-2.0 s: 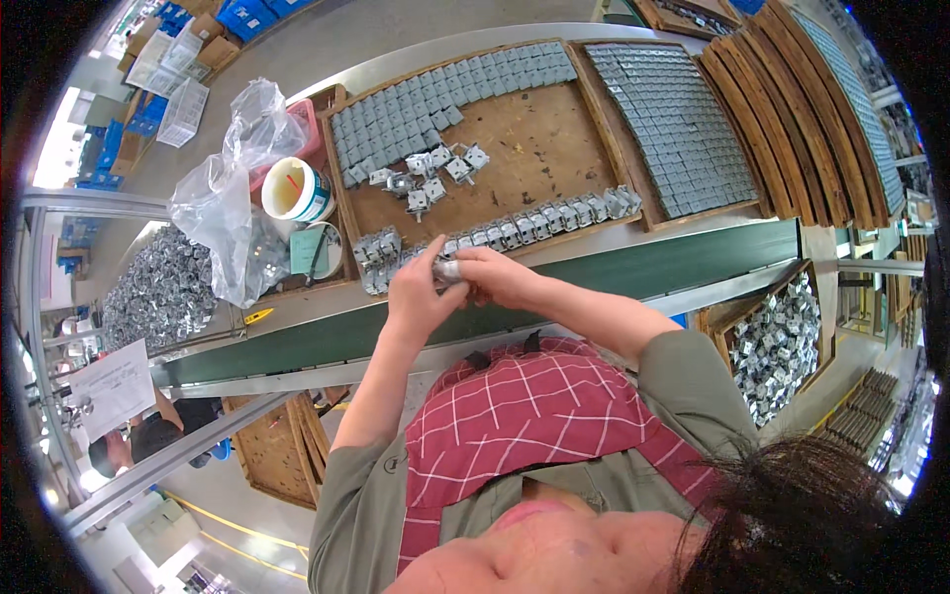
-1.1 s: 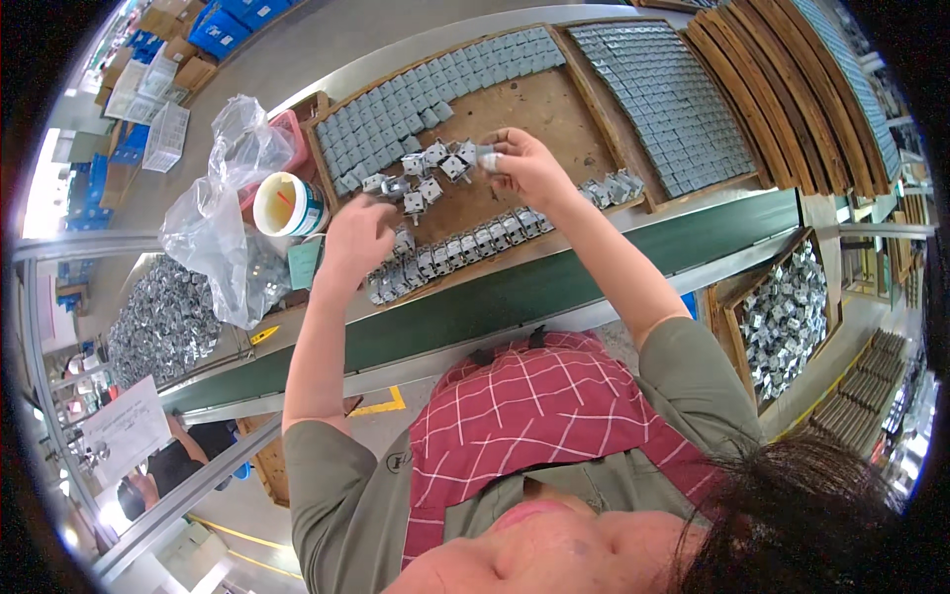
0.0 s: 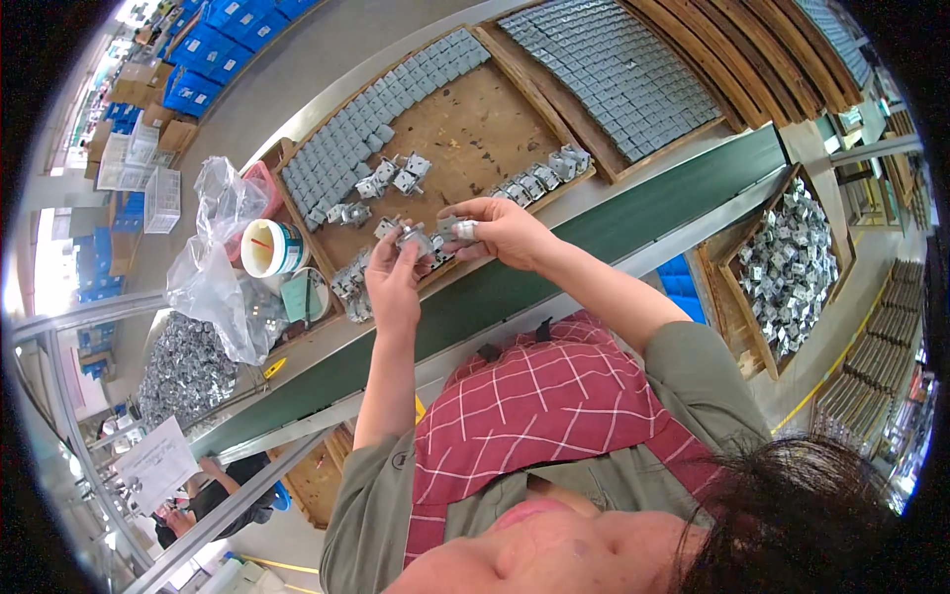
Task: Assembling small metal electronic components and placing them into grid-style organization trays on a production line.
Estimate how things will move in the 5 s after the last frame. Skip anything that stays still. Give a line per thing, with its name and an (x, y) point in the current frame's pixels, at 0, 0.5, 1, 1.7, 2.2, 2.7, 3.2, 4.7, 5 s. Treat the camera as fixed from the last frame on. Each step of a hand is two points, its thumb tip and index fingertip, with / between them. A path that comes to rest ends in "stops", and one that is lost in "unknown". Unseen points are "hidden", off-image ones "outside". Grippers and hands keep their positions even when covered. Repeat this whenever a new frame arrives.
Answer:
square metal timer mechanism: (416, 241) (443, 247) (430, 259) (345, 264) (375, 241) (372, 251) stops
square metal timer mechanism: (355, 214) (355, 214) (355, 214) (355, 214) (355, 214) (355, 214) hidden (437, 250) (419, 270)
small gray metal cover: (448, 229) (462, 244) (441, 257) hidden hidden hidden hidden hidden hidden
small gray metal cover: hidden hidden hidden hidden hidden (404, 113) (450, 181) (450, 250) hidden
left hand: (408, 241)/(406, 226) (441, 252)/(438, 235) (463, 274)/(419, 232) (369, 260)/(343, 241) (384, 248)/(378, 222) (381, 259)/(377, 233) (364, 193)/(370, 177) (460, 266)/(416, 223) (440, 283)/(410, 247)
right hand: (456, 228)/(442, 218) (467, 249)/(449, 230) (448, 247)/(437, 245) (393, 231)/(384, 219) (408, 158)/(400, 142) (399, 129)/(401, 114) (450, 187)/(444, 176) (446, 241)/(436, 249) (421, 266)/(418, 274)

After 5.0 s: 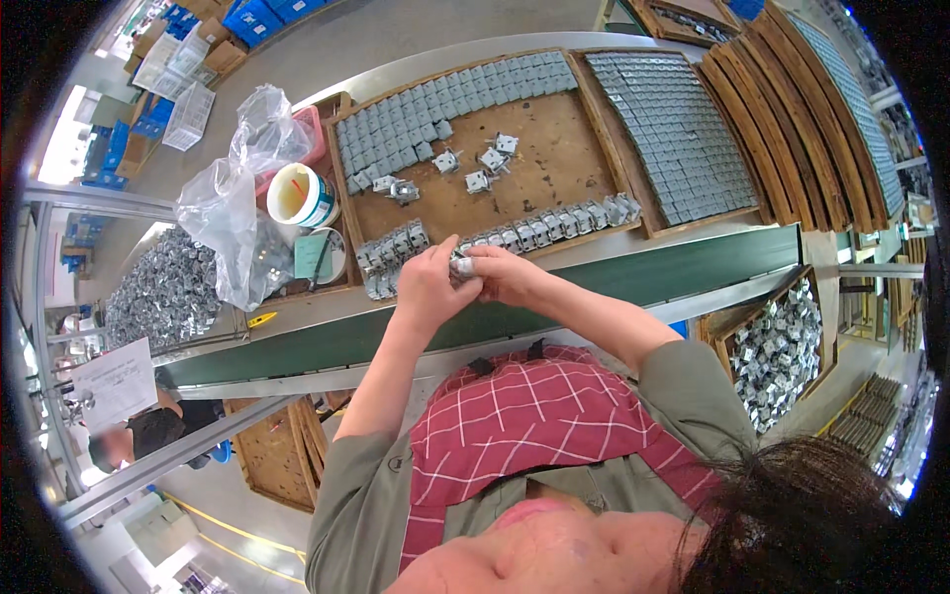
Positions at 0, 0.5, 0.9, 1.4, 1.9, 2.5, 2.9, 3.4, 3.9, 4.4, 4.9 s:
square metal timer mechanism: (459, 264) (425, 203) (426, 216) (428, 232) (428, 232) (428, 232) (428, 232) (428, 232) hidden hidden hidden
square metal timer mechanism: (404, 192) (404, 192) (404, 192) (413, 183) (430, 211) (496, 251) (496, 244) (491, 256) (410, 235) (436, 216) (443, 223)
small gray metal cover: hidden (441, 127) (499, 129) (512, 202) (503, 230) (520, 237) hidden hidden hidden hidden hidden
small gray metal cover: hidden hidden hidden hidden hidden hidden hidden hidden (424, 133) (432, 141) (530, 202)
left hand: (472, 283)/(453, 239) (437, 215)/(429, 190) (441, 226)/(438, 205) (416, 192)/(411, 183) (440, 207)/(441, 188) (501, 243)/(502, 229) (511, 246)/(497, 221) (507, 271)/(471, 209) (434, 244)/(415, 212) (442, 226)/(438, 199) (386, 190)/(393, 169)
right hand: (461, 261)/(452, 268) (448, 134)/(444, 117) (491, 133)/(493, 112) (509, 210)/(506, 195) (508, 232)/(494, 216) (520, 246)/(509, 224) (524, 237)/(512, 215) (504, 245)/(484, 240) (431, 198)/(445, 194) (438, 152)/(436, 130) (526, 210)/(520, 196)

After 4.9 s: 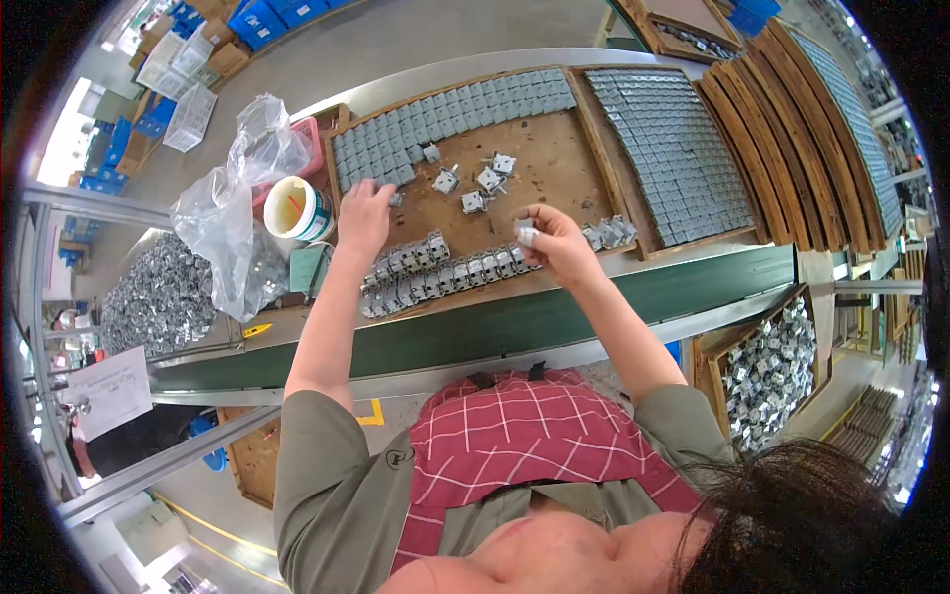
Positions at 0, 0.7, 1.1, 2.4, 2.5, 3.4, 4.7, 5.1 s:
square metal timer mechanism: (393, 198) (487, 263) (495, 268) (452, 235) (453, 238) (476, 237) hidden hidden
square metal timer mechanism: (445, 181) (445, 181) (445, 181) (445, 181) (445, 181) (457, 244) (442, 260) (445, 220)
small gray metal cover: (524, 226) (509, 262) (510, 270) hidden hidden hidden hidden hidden
small gray metal cover: (432, 153) (432, 153) (432, 153) (496, 145) (513, 171) (510, 269) hidden hidden
left hand: (382, 208)/(389, 187) (483, 259)/(484, 244) (512, 284)/(493, 246) (451, 249)/(452, 220) (453, 246)/(452, 220) (446, 245)/(454, 230) (458, 279)/(444, 233) (446, 231)/(439, 208)
right hand: (520, 232)/(515, 218) (509, 262)/(496, 244) (513, 271)/(499, 253) (492, 134)/(490, 144) (523, 158)/(515, 161) (519, 270)/(503, 255) (462, 264)/(477, 258) (484, 235)/(477, 212)

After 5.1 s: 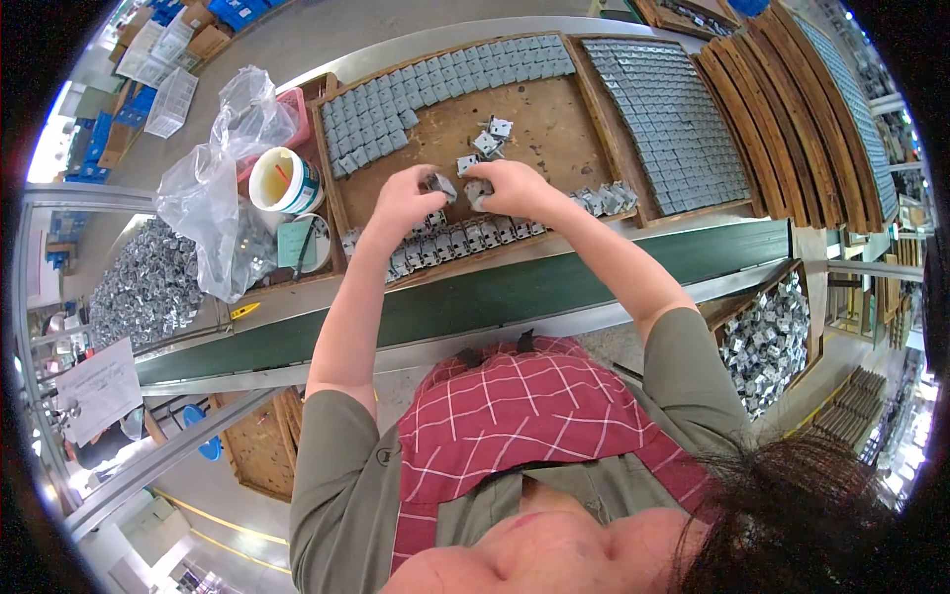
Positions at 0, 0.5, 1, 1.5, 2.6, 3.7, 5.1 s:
square metal timer mechanism: (439, 186) (461, 203) (461, 203) (461, 203) (461, 203) hidden hidden
square metal timer mechanism: (468, 165) (468, 165) (468, 165) (439, 147) (561, 237) (433, 237) (478, 196)
square metal timer mechanism: (485, 143) (485, 143) (485, 143) (485, 143) (485, 143) (485, 143) (464, 142)
small gray metal cover: hidden hidden (426, 132) (546, 148) (568, 238) hidden hidden
left hand: (440, 198)/(432, 175) (442, 211)/(439, 182) (448, 184)/(439, 165) (441, 156)/(429, 145) (560, 226)/(555, 204) (457, 246)/(430, 205) (458, 151)/(458, 129)
right hand: (480, 201)/(472, 178) (433, 139)/(428, 130) (426, 137)/(424, 124) (559, 146)/(552, 134) (579, 239)/(562, 220) (433, 234)/(441, 251) (565, 233)/(555, 214)

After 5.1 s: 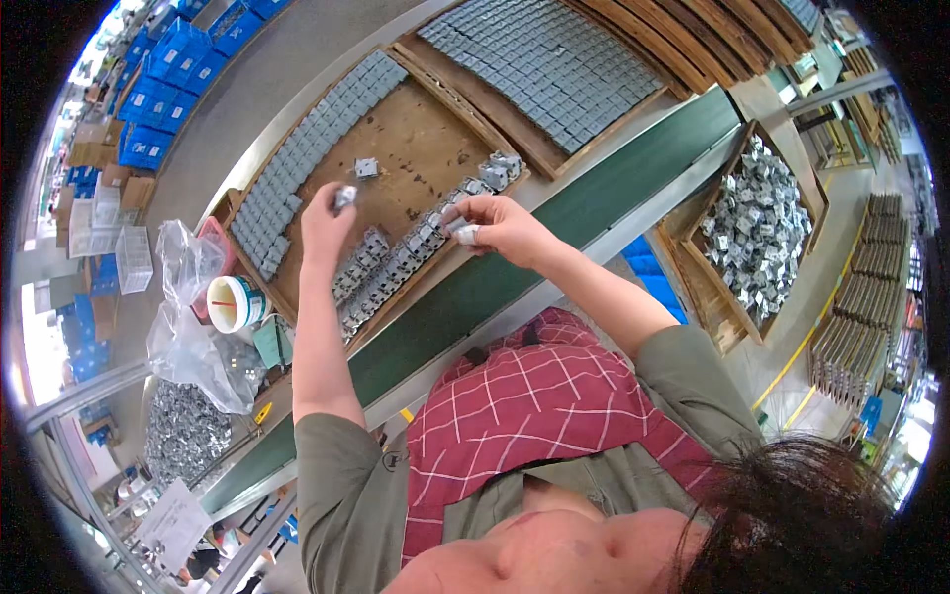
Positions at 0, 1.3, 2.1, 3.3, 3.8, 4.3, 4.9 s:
square metal timer mechanism: (344, 198) (414, 258) (369, 287) (344, 372) (380, 388) (377, 246) (380, 252)
small gray metal cover: (454, 226) (437, 249) hidden hidden hidden hidden hidden
small gray metal cover: hidden hidden hidden (332, 197) (435, 185) (777, 133) (603, 261)
left hand: (349, 205)/(340, 186) (408, 260)/(411, 243) (415, 293)/(364, 251) (389, 327)/(368, 311) (428, 337)/(402, 319) (386, 234)/(374, 213) (364, 248)/(363, 225)
right hand: (457, 236)/(443, 222) (448, 255)/(423, 237) (392, 281)/(384, 283) (336, 200)/(318, 187) (428, 191)/(417, 177) (780, 129)/(774, 110) (604, 266)/(595, 250)

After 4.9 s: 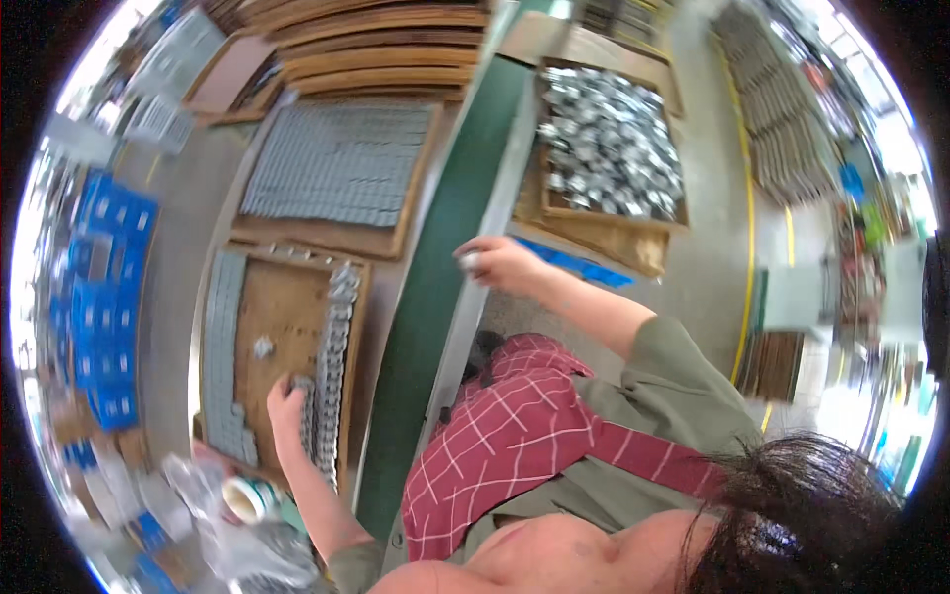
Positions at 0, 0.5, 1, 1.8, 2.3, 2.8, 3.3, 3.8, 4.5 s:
square metal timer mechanism: (300, 386) hidden hidden hidden (286, 287) hidden hidden hidden hidden
square metal timer mechanism: (263, 347) (264, 336) (321, 297) (727, 225) (590, 107) (246, 147) (216, 253) (281, 190) hidden
small gray metal cover: (468, 261) (477, 311) (486, 278) (592, 223) hidden hidden hidden hidden hidden
left hand: (298, 389)/(289, 372) (265, 343)/(251, 328) (311, 281)/(303, 264) (564, 239)/(560, 226) (498, 249)/(460, 198) (341, 240)/(322, 215) (268, 315)/(258, 302) (330, 331)/(315, 306) (432, 239)/(424, 213)
right hand: (468, 265)/(457, 258) (474, 320)/(466, 313) (487, 286)/(472, 275) (592, 240)/(578, 215) (489, 229)/(474, 244) (372, 227)/(370, 252) (437, 263)/(437, 262) (765, 25)/outside unknown

